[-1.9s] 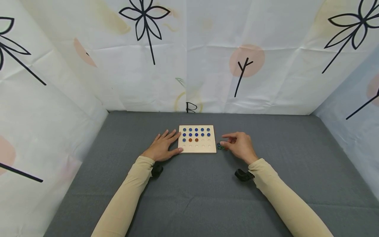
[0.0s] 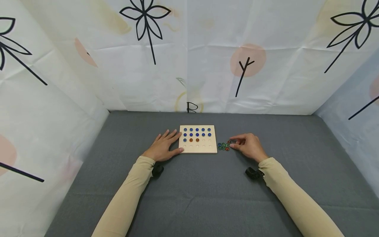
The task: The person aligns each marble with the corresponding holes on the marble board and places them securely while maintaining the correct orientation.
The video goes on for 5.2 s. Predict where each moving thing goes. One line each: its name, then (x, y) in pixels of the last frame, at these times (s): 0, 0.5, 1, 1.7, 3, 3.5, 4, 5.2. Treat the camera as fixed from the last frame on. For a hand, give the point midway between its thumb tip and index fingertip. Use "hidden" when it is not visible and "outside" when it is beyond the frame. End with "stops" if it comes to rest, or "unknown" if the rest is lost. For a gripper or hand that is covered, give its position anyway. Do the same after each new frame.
amber glass marble: (229, 142) (229, 142) (229, 142) (229, 142) (221, 140) (214, 138) (209, 138) (204, 139)
right hand: (231, 143) (230, 143) (229, 143) (229, 143) (220, 142) (213, 140) (208, 140) (202, 140)

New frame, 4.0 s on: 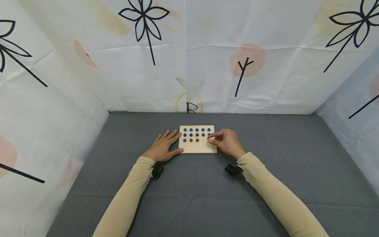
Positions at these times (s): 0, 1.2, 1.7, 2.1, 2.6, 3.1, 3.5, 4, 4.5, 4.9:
right hand: (208, 140) (202, 140) (202, 141) (202, 140) (204, 140) (211, 142) (217, 145) (222, 146) (225, 149) (226, 149)

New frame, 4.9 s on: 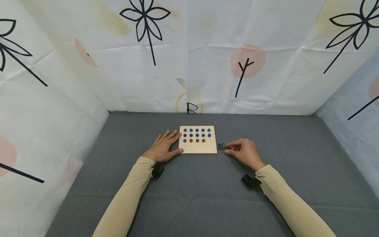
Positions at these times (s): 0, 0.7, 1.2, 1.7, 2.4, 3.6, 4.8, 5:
amber glass marble: (227, 149) (227, 150) (227, 149) (227, 148) (221, 145) (214, 140) (211, 139) (210, 139)
right hand: (226, 150) (226, 151) (227, 151) (227, 150) (220, 147) (213, 142) (209, 141) (208, 141)

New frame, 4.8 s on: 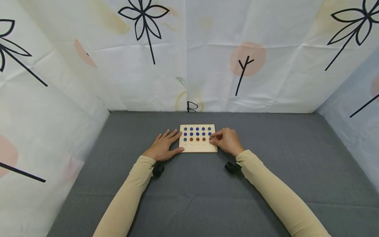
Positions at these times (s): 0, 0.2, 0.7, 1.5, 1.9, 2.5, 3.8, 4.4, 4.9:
right hand: (209, 140) (209, 140) (209, 140) (211, 140) (215, 141) (222, 142) (232, 145) (231, 144) (229, 144)

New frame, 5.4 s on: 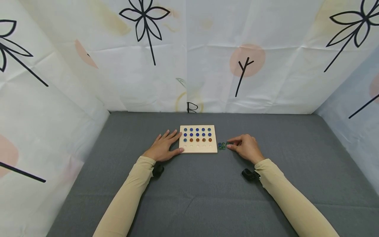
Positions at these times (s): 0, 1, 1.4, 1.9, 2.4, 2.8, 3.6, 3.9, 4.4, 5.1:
green glass marble: (228, 144) (217, 143) (210, 143) (201, 144) (195, 145) (191, 146) (187, 146) stops
right hand: (228, 144) (216, 144) (209, 145) (199, 145) (193, 145) (189, 146) (185, 146) stops

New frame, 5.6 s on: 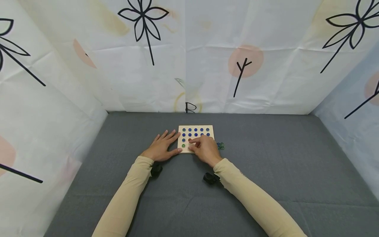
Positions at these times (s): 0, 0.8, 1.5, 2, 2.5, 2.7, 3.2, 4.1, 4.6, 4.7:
green glass marble: (222, 147) (222, 147) (222, 147) (222, 147) (222, 147) (222, 147) (222, 148) (221, 147) (213, 146) (212, 146)
right hand: (187, 145) (202, 143) (215, 145) (221, 146) (222, 149) (222, 149) (221, 150) (220, 148) (212, 148) (210, 148)

